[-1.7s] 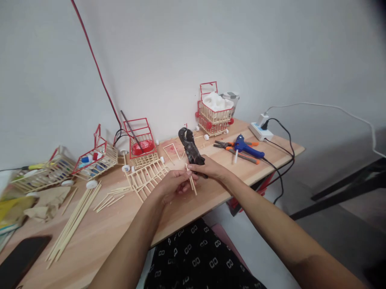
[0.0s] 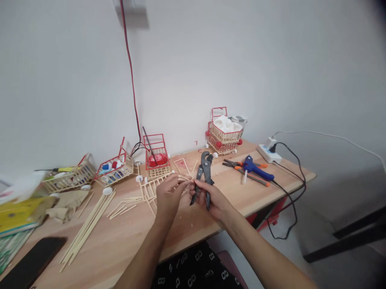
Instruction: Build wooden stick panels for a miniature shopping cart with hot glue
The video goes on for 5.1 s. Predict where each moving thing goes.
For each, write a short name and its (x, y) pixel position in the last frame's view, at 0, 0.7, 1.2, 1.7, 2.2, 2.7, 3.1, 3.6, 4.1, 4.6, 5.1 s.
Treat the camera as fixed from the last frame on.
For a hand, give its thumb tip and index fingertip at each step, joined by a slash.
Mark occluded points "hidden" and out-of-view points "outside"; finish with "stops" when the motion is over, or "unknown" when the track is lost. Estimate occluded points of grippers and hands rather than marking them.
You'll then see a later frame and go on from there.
black cutting pliers: (204, 173) (196, 185) (199, 180) (191, 171) (196, 171) (193, 172) (209, 162) (215, 163) (198, 171) (183, 179) (196, 208)
pair of short wooden sticks: (186, 180) (175, 193) (179, 193) (186, 203) (187, 199) (185, 201) (197, 182) (200, 182) (182, 195) (170, 210) (166, 210)
left hand: (188, 181)/(191, 183) (180, 186)/(177, 195) (183, 191)/(179, 199) (194, 205)/(191, 211) (189, 219)/(189, 219) (186, 216)/(186, 223) (132, 227)/(131, 229) unknown
right hand: (195, 181)/(193, 183) (195, 195)/(187, 197) (193, 191)/(190, 197) (183, 192)/(191, 196) (185, 186)/(191, 194) (183, 187)/(189, 196) (197, 173)/(202, 182) (201, 172)/(205, 182) (183, 184)/(187, 195) (168, 198)/(176, 211) (200, 216)/(206, 236)

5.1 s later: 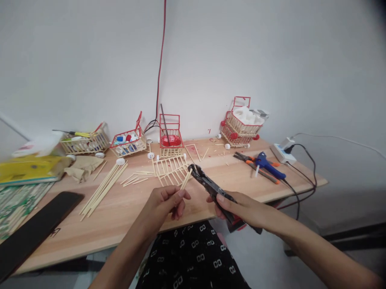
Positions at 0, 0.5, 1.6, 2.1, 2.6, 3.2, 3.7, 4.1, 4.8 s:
black cutting pliers: (212, 189) (212, 191) (210, 194) (212, 196) (214, 198) (218, 205) (219, 192) stops
pair of short wooden sticks: (184, 185) (189, 189) (191, 198) (192, 199) (195, 202) (197, 210) (200, 195) (197, 195) (197, 195)
left hand: (189, 191)/(190, 200) (194, 195)/(194, 205) (197, 203)/(198, 213) (198, 203)/(200, 212) (199, 206)/(202, 217) (203, 216)/(206, 227) (206, 200)/(206, 209) (202, 193)/(206, 203) (205, 191)/(206, 197)
right hand: (218, 196)/(218, 214) (218, 200)/(221, 216) (214, 209)/(230, 220) (219, 209)/(230, 223) (219, 214)/(226, 223) (226, 223)/(235, 228) (222, 206)/(236, 216) (220, 203)/(237, 211) (222, 206)/(230, 214)

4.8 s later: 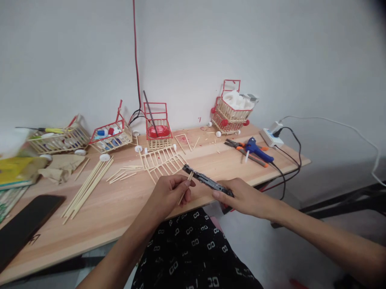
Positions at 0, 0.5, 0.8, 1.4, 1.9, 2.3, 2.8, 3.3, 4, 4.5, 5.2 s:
black cutting pliers: (206, 181) (208, 181) (209, 182) (211, 184) (211, 186) (210, 186) (210, 185) (207, 181) (206, 170) (202, 166) (201, 162)
pair of short wooden sticks: (186, 186) (189, 186) (189, 187) (187, 179) (189, 192) (189, 193) (190, 192) (187, 188) (188, 174) (187, 165) (186, 162)
left hand: (193, 181)/(196, 187) (196, 182)/(198, 188) (196, 183)/(198, 189) (189, 182)/(188, 194) (199, 186)/(198, 192) (200, 188)/(200, 193) (201, 187)/(199, 193) (197, 181)/(195, 188) (195, 170)/(196, 176) (190, 167)/(191, 172) (189, 164)/(190, 169)
right hand: (211, 194)/(220, 201) (213, 197)/(224, 199) (215, 198)/(218, 194) (217, 198)/(218, 201) (221, 199)/(221, 209) (220, 199)/(222, 209) (220, 200)/(222, 209) (212, 191)/(224, 203) (210, 178)/(223, 186) (204, 176)/(219, 183) (205, 171)/(214, 178)

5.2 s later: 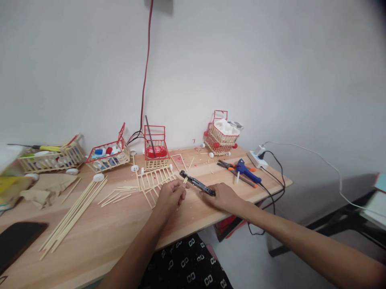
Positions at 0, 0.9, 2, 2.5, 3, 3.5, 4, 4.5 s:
black cutting pliers: (197, 183) (196, 183) (195, 183) (195, 183) (204, 174) (205, 179) (206, 178) (211, 175)
pair of short wooden sticks: (184, 183) (182, 183) (182, 185) (182, 185) (184, 183) (184, 189) (187, 193) (183, 196)
left hand: (187, 185)/(187, 190) (185, 185)/(186, 190) (184, 183)/(184, 191) (185, 185)/(185, 192) (188, 183)/(190, 184) (188, 183)/(187, 186) (191, 194)/(191, 195) (186, 196)/(187, 198)
right hand: (201, 192)/(210, 200) (197, 192)/(210, 202) (196, 192)/(206, 200) (197, 192)/(208, 201) (206, 181)/(211, 199) (210, 188)/(212, 201) (210, 186)/(212, 200) (214, 181)/(213, 197)

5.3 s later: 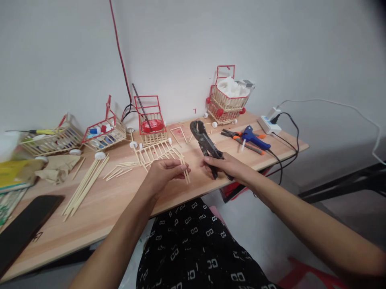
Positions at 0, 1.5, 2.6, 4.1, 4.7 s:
black cutting pliers: (206, 144) (189, 142) (177, 145) (185, 171) (189, 167)
pair of short wooden sticks: (185, 169) (185, 179) (179, 172) (160, 178) (161, 179)
left hand: (189, 167)/(189, 169) (193, 173)/(192, 175) (180, 168)/(184, 171) (162, 180)/(169, 184) (163, 179)/(168, 184)
right hand: (204, 157)/(203, 167) (185, 164)/(190, 165) (180, 162)/(182, 163) (193, 186)/(194, 179) (194, 181)/(195, 172)

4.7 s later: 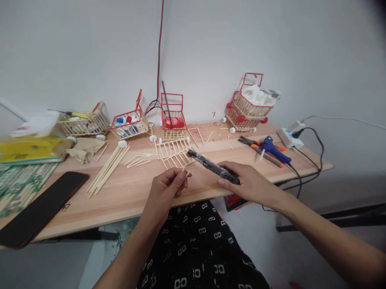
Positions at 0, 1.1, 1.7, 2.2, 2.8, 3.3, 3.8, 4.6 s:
black cutting pliers: (211, 166) (210, 177) (211, 176) (212, 167) (212, 167) (210, 175) stops
pair of short wooden sticks: (185, 173) (187, 182) (193, 179) (196, 171) (195, 174) (190, 179) (190, 179) (188, 171)
left hand: (188, 173)/(190, 179) (196, 180)/(191, 195) (198, 176)/(196, 193) (198, 170)/(202, 175) (197, 171)/(201, 178) (197, 175)/(194, 188) (197, 176)/(193, 190) (193, 171)/(194, 179)
right hand: (216, 180)/(215, 172) (216, 194)/(218, 181) (215, 190)/(227, 187) (215, 181)/(227, 185) (216, 182)/(225, 184) (215, 190)/(219, 178) (216, 190)/(222, 183) (216, 188)/(229, 193)

